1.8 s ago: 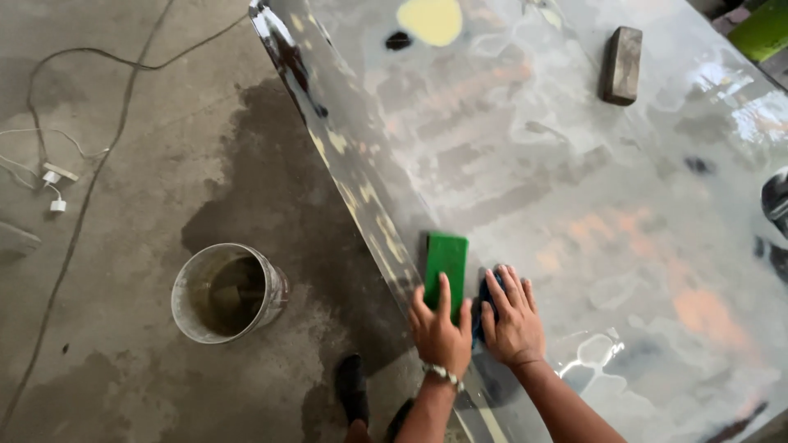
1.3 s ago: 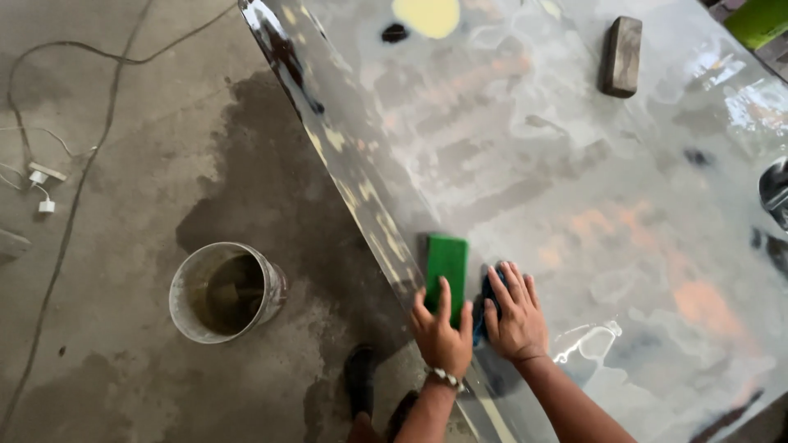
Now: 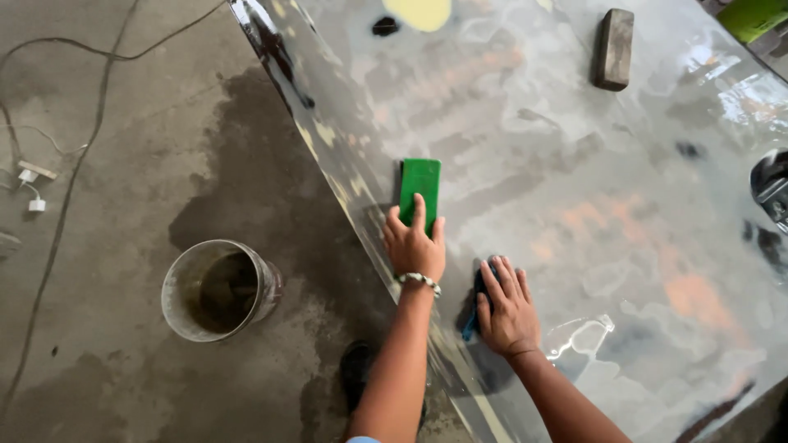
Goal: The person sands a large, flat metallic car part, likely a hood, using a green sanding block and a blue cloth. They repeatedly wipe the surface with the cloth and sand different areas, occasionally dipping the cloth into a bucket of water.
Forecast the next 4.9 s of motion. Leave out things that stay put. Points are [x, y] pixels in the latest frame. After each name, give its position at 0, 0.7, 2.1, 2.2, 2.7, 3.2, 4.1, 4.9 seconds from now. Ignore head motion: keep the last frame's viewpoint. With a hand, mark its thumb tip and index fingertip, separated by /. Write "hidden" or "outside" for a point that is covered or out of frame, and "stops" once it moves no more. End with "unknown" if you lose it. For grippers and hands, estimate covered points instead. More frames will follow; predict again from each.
green sanding block: [419, 212] [435, 245] [451, 297] [443, 275] [439, 313] [401, 298] [386, 285] [453, 424]
blue cloth: [484, 295] [484, 296] [488, 287] [485, 290] [484, 292] [476, 285] [390, 236] outside
left hand: [443, 225]/[422, 202] [455, 255]/[441, 228] [471, 314]/[454, 285] [462, 284]/[447, 258] [459, 329]/[437, 304] [421, 312]/[397, 292] [379, 281]/[370, 271] [442, 416]/[438, 395]
right hand: [482, 296]/[485, 262] [480, 299]/[485, 264] [479, 296]/[484, 262] [479, 296]/[483, 263] [465, 300]/[482, 260] [472, 291]/[476, 257] [387, 242]/[369, 221] outside

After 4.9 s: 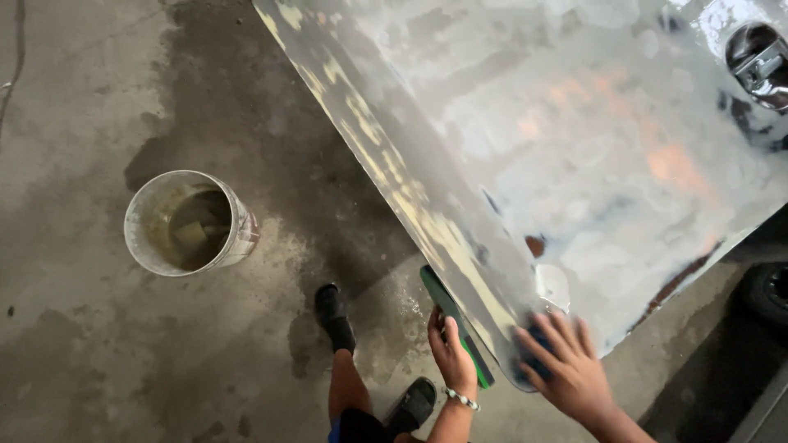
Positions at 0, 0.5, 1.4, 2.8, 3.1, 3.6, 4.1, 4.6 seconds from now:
green sanding block: [457, 326] [424, 282] [371, 238] [406, 251] [361, 225] [357, 219] [409, 173] [405, 147]
blue cloth: [537, 351] [500, 239] hidden [495, 166] [482, 186] [487, 198] stops
left hand: [446, 319]/[439, 304] [417, 274]/[405, 262] [363, 235]/[364, 234] [413, 247]/[395, 230] [364, 221]/[348, 208] [360, 216]/[343, 208] [426, 180]/[397, 158] [426, 149]/[403, 132]
right hand: [524, 366]/[521, 328] [467, 259]/[494, 208] [413, 259]/[399, 229] [516, 129]/[491, 154] [477, 178]/[484, 156] [480, 194]/[500, 167] [478, 195]/[497, 165] [474, 197]/[489, 162]

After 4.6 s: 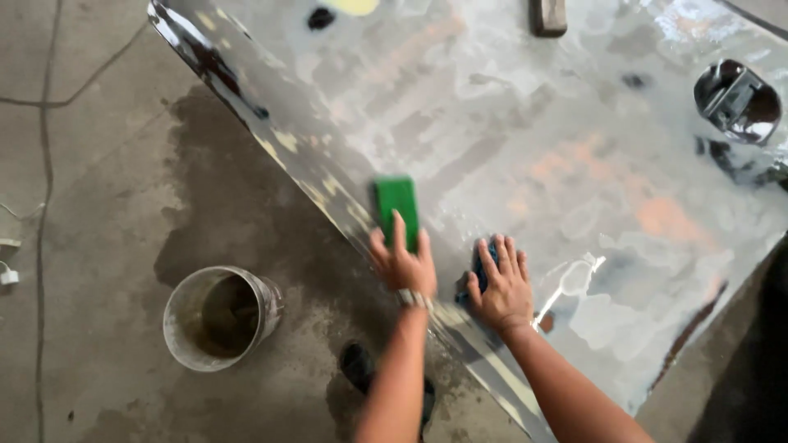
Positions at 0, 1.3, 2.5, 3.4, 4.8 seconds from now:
green sanding block: [400, 230] [379, 216] [433, 264] [352, 176] [352, 168]
blue cloth: [480, 271] [478, 274] [476, 265] [391, 174] [397, 171]
left hand: [421, 231]/[397, 215] [403, 221]/[381, 209] [452, 269]/[431, 241] [373, 187]/[350, 161] [372, 170]/[354, 146]
right hand: [472, 275]/[482, 240] [468, 277]/[478, 242] [463, 275]/[473, 240] [383, 186]/[388, 157] [383, 183]/[389, 155]

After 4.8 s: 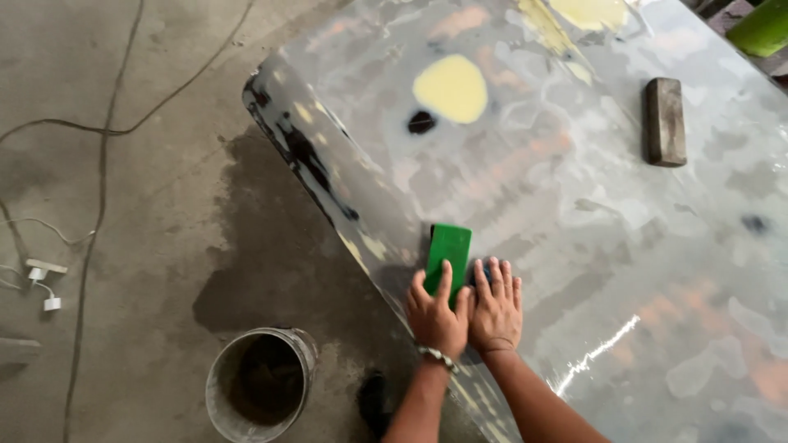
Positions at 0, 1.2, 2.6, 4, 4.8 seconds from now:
green sanding block: [443, 278] [420, 254] [439, 286] [417, 279] [415, 261]
left hand: [465, 283]/[447, 255] [443, 263]/[424, 239] [462, 284]/[441, 265] [443, 264]/[421, 243] [439, 243]/[420, 227]

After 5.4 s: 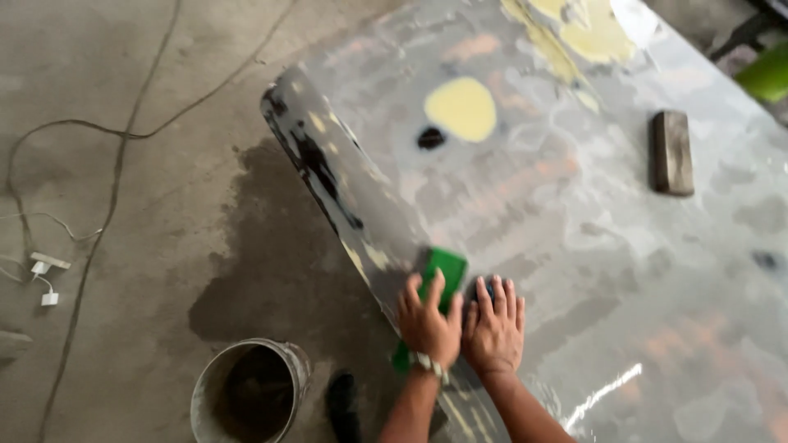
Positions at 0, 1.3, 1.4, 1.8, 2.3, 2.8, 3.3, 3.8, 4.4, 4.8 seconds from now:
green sanding block: [430, 308] [415, 290] [426, 312] [409, 287] [391, 286] [379, 267] [382, 253] [392, 258] [375, 248] [369, 252]
blue cloth: [481, 299] [481, 302] [481, 300] [476, 310] [472, 311] [461, 262] stops
left hand: [457, 295]/[440, 272] [440, 274]/[420, 252] [448, 291]/[430, 269] [436, 271]/[415, 248] [419, 273]/[402, 248] [406, 257]/[388, 231] [405, 238]/[387, 215] [415, 240]/[398, 218] [403, 234]/[383, 213] [394, 241]/[371, 221]
right hand: [473, 305]/[481, 278] [471, 309]/[479, 281] [469, 310]/[479, 283] [469, 315]/[478, 286] [462, 317]/[473, 287] [449, 257]/[474, 234] [453, 263]/[477, 237] [453, 266]/[477, 242] [451, 266]/[476, 242] [448, 262]/[474, 238]

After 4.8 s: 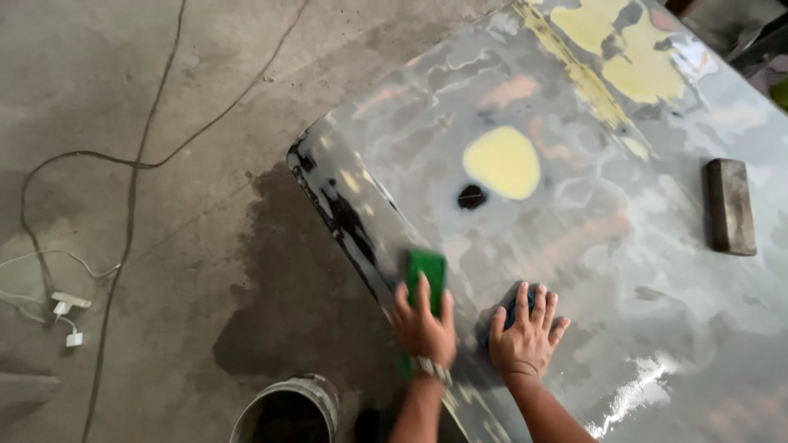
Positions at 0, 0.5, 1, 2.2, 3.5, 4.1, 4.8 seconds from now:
green sanding block: [422, 310] [426, 306] [429, 306] [443, 315] [390, 261] [396, 277] [387, 267]
left hand: [447, 297]/[421, 277] [453, 291]/[431, 267] [457, 295]/[434, 266] [473, 310]/[455, 280] [406, 239]/[378, 229] [408, 252]/[379, 243] [395, 244]/[367, 241]

